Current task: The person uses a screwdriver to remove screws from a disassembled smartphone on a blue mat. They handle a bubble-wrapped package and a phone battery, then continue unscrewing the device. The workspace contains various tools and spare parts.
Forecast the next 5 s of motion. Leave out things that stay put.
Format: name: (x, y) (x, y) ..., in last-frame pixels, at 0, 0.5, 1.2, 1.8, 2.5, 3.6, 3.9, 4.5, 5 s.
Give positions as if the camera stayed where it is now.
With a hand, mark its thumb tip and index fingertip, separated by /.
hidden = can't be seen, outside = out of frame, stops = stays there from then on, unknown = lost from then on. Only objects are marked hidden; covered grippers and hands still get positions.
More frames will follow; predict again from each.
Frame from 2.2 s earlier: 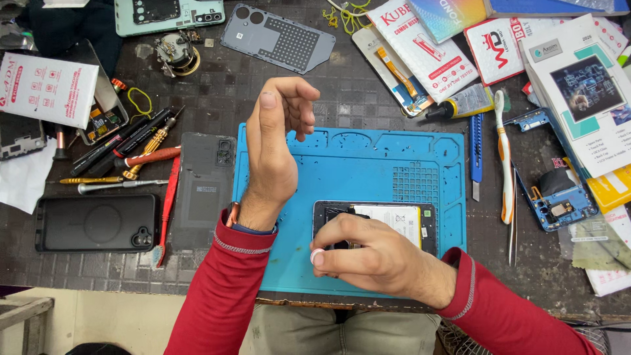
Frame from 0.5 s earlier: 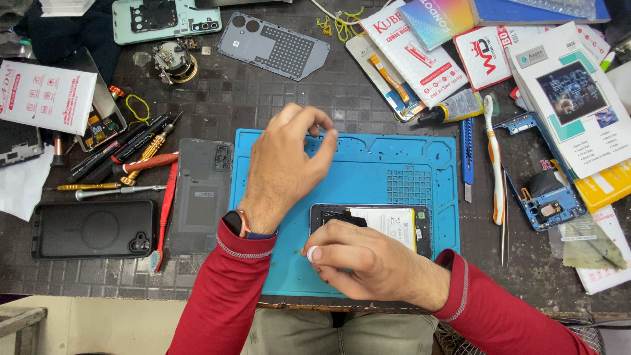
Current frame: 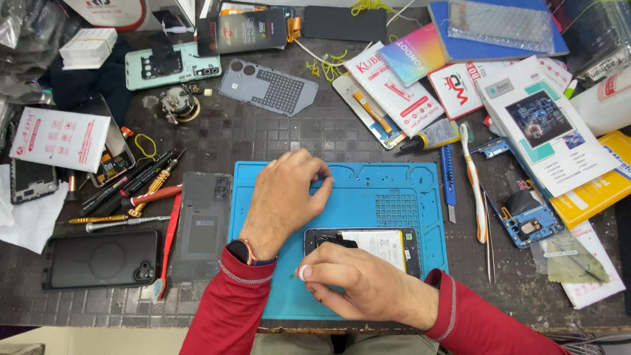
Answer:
pink precision screwdriver: (306, 272) (308, 276) (431, 199) (425, 204) (426, 208) (422, 209) (424, 213) (431, 200) (382, 183)
left hand: (329, 180)/(323, 178) (331, 181)/(321, 177) (334, 165)/(343, 197) (348, 181)/(365, 210) (347, 179)/(369, 214) (347, 178)/(364, 210) (349, 179)/(366, 208) (343, 173)/(355, 199) (349, 174)/(336, 183)
right hand: (310, 288)/(306, 270) (312, 291)/(312, 269) (395, 202)/(477, 179) (391, 205)/(465, 190) (394, 207)/(466, 196) (391, 208)/(451, 199) (386, 211)/(445, 210) (398, 201)/(478, 173) (376, 194)/(376, 169)

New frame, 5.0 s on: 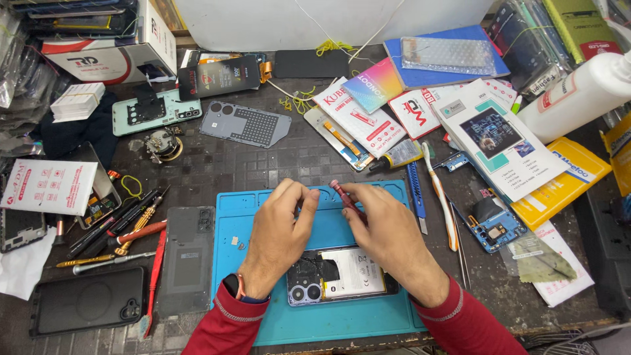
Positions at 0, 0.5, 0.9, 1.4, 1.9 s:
pink precision screwdriver: (346, 198) (345, 211) (351, 221) stops
white Kuber packet: (359, 117) (359, 117) (359, 117) (354, 113) (353, 102)
left hand: (317, 193)/(308, 203) (337, 223)/(318, 223) (335, 218)/(320, 218) stops
right hand: (345, 209)/(342, 186) (344, 221)/(349, 206) (360, 199)/(368, 186) (361, 148)/(385, 120) (376, 122)/(384, 126)

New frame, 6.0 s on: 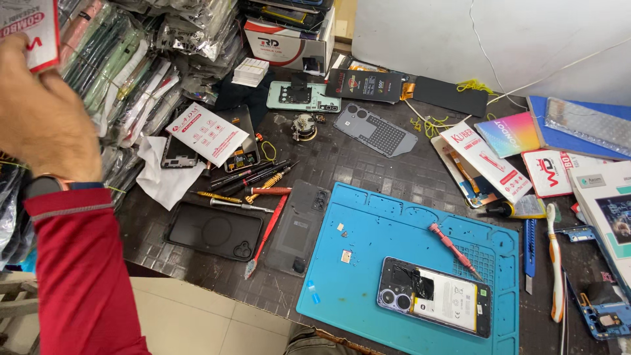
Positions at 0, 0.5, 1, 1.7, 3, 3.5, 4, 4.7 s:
bubble-wrapped phone screen: (592, 126) (592, 126) (592, 126) (592, 126) (592, 126) (604, 121) (608, 118) outside
left hand: (55, 84)/(3, 48) (137, 121)/(105, 91) (247, 126)/(216, 85) (455, 147)/(460, 144) (493, 133)/(494, 107) (566, 132)/(587, 101) (578, 116)/(572, 112) (605, 197)/(608, 212)

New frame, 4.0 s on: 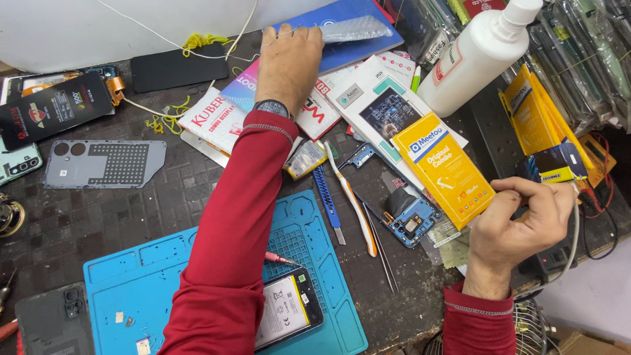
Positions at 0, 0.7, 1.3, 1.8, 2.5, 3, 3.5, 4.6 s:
bubble-wrapped phone screen: (340, 33) (403, 128) (360, 284) (348, 286) (338, 326) outside outside outside
left hand: (319, 40)/(313, 37) (344, 148)/(364, 150) (283, 312)/(319, 277) (271, 317)/(307, 291) outside/(310, 335) outside/(277, 308) outside/(283, 349) outside
right hand: (513, 204)/(498, 191) (495, 206)/(480, 193) (484, 207)/(472, 198) (479, 208)/(466, 199) (357, 325)/(342, 291) outside/(306, 327) outside outside/(343, 345)

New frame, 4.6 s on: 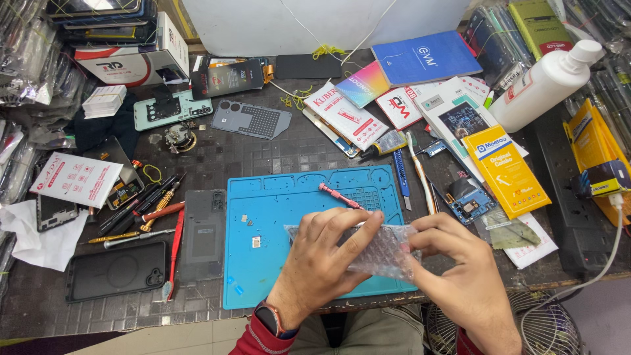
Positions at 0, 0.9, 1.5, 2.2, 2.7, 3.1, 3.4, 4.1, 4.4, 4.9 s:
bubble-wrapped phone screen: (363, 248) (389, 235) (410, 226) (393, 236) (396, 239) (397, 240) (388, 241) (363, 238) (389, 234) (444, 212)
left hand: (376, 268)/(380, 215) (365, 270)/(368, 200) (356, 270)/(354, 197) (360, 273)/(358, 202) (363, 274)/(363, 204) (374, 271)/(377, 206) (376, 272)/(375, 203) (347, 244)/(377, 211) (335, 238)/(352, 203) (286, 250)/(303, 240)
right hand: (403, 261)/(407, 246) (437, 226)/(435, 221) (506, 221)/(494, 211) (467, 234)/(457, 226) (465, 239)/(455, 231) (454, 240)/(440, 229) (441, 248)/(427, 239) (384, 271)/(376, 248) (399, 263)/(394, 244) (441, 253)/(441, 224)

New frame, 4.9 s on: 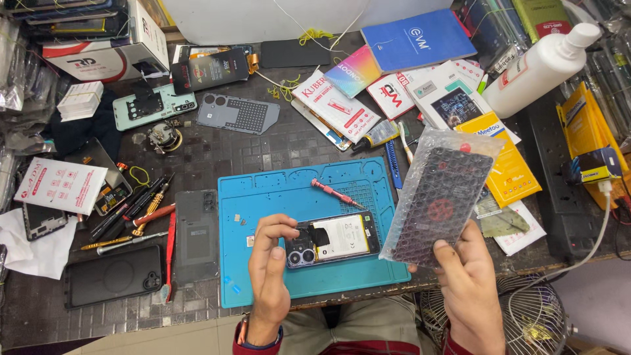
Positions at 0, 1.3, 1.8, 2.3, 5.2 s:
black replacement display with orange flex: (210, 70) (210, 70) (210, 70) (210, 70) (204, 44)
left hand: (279, 249)/(296, 236) (267, 259)/(277, 252) (260, 263)/(268, 254) (257, 273)/(261, 269) unknown

